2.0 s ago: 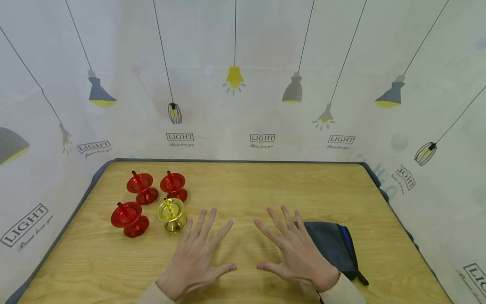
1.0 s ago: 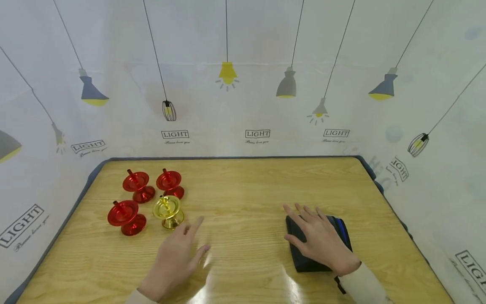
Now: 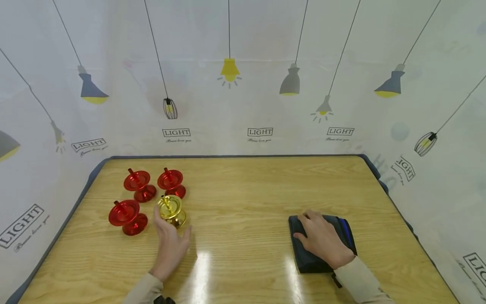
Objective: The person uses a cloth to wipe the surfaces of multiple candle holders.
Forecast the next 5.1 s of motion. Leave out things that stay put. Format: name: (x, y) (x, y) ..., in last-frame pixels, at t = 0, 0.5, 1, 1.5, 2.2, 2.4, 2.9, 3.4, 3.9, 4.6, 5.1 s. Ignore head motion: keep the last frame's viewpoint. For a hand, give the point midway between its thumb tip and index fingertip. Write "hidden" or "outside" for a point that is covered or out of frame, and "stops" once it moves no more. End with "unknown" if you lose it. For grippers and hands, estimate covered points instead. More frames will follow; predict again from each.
gold candle holder: (172, 211) (175, 209) (184, 211) (214, 209) (246, 217) (245, 219) (242, 228) (244, 230) (240, 229) (244, 237) (243, 233)
dark blue-gray cloth: (323, 243) (322, 243) (323, 243) (310, 245) (278, 233) (273, 235) (266, 247) (269, 247) (266, 243) (263, 256) (266, 248)
left hand: (178, 212) (176, 205) (190, 207) (219, 206) (247, 215) (247, 218) (246, 229) (247, 231) (246, 231) (249, 238) (245, 229)
right hand: (294, 223) (294, 225) (293, 227) (286, 222) (277, 203) (272, 204) (262, 214) (270, 211) (271, 210) (264, 223) (266, 217)

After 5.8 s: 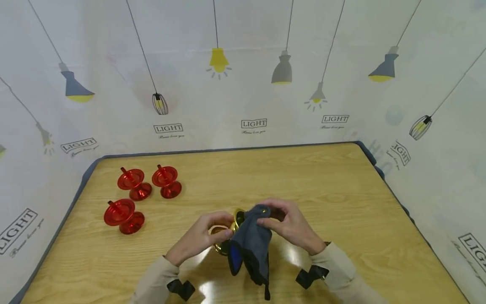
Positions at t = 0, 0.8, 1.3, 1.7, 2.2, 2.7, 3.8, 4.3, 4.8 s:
gold candle holder: (232, 228) (235, 228) (235, 214) (234, 214) (236, 214) (237, 222) (242, 222) (241, 226) (238, 222)
dark blue-gray cloth: (253, 241) (255, 240) (253, 228) (251, 228) (255, 229) (255, 236) (260, 237) (261, 239) (254, 235)
left hand: (238, 222) (242, 225) (240, 212) (239, 211) (241, 212) (242, 219) (245, 219) (247, 224) (241, 218)
right hand: (255, 211) (257, 211) (259, 200) (257, 200) (259, 201) (260, 208) (266, 208) (264, 210) (260, 206)

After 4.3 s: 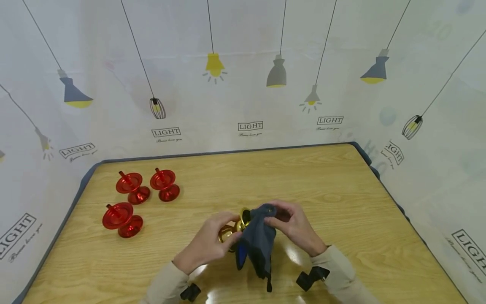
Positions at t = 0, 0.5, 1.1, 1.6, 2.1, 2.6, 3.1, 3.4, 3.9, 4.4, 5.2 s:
gold candle holder: (238, 226) (235, 222) (233, 227) (234, 226) (234, 225) (233, 225) (232, 221) (232, 220) (232, 219) (231, 220) (233, 216)
dark blue-gray cloth: (257, 239) (251, 235) (251, 241) (250, 237) (252, 234) (251, 235) (250, 233) (249, 232) stops
right hand: (260, 210) (257, 207) (253, 211) (255, 207) (256, 205) (256, 205) (256, 203) (256, 201) (257, 197) stops

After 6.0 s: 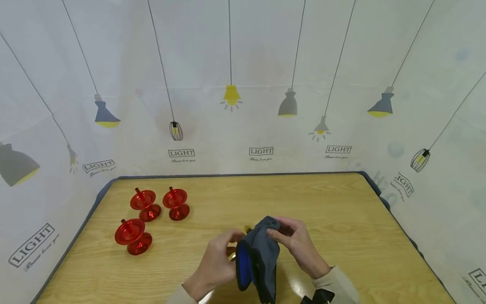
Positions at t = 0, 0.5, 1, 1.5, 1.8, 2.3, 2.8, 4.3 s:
gold candle holder: (241, 241) (245, 255) (244, 252) (244, 254) (243, 249) (245, 265) (247, 239) (249, 246)
dark blue-gray cloth: (258, 256) (264, 260) (265, 259) (266, 260) (263, 258) (268, 263) (273, 251) (269, 252)
left hand: (249, 243) (252, 251) (252, 247) (254, 249) (255, 248) (252, 257) (250, 236) (255, 241)
right hand: (265, 222) (266, 227) (270, 226) (270, 227) (270, 226) (270, 231) (280, 224) (263, 232)

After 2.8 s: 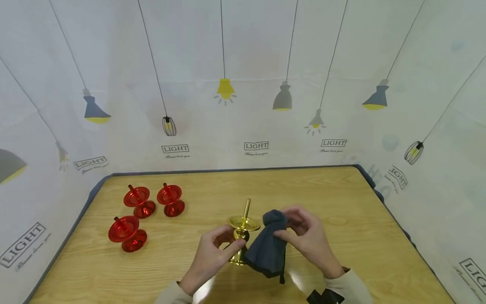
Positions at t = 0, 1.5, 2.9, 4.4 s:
gold candle holder: (242, 235) (244, 241) (242, 247) (246, 241)
right hand: (275, 219) (257, 227) (260, 230) (261, 225)

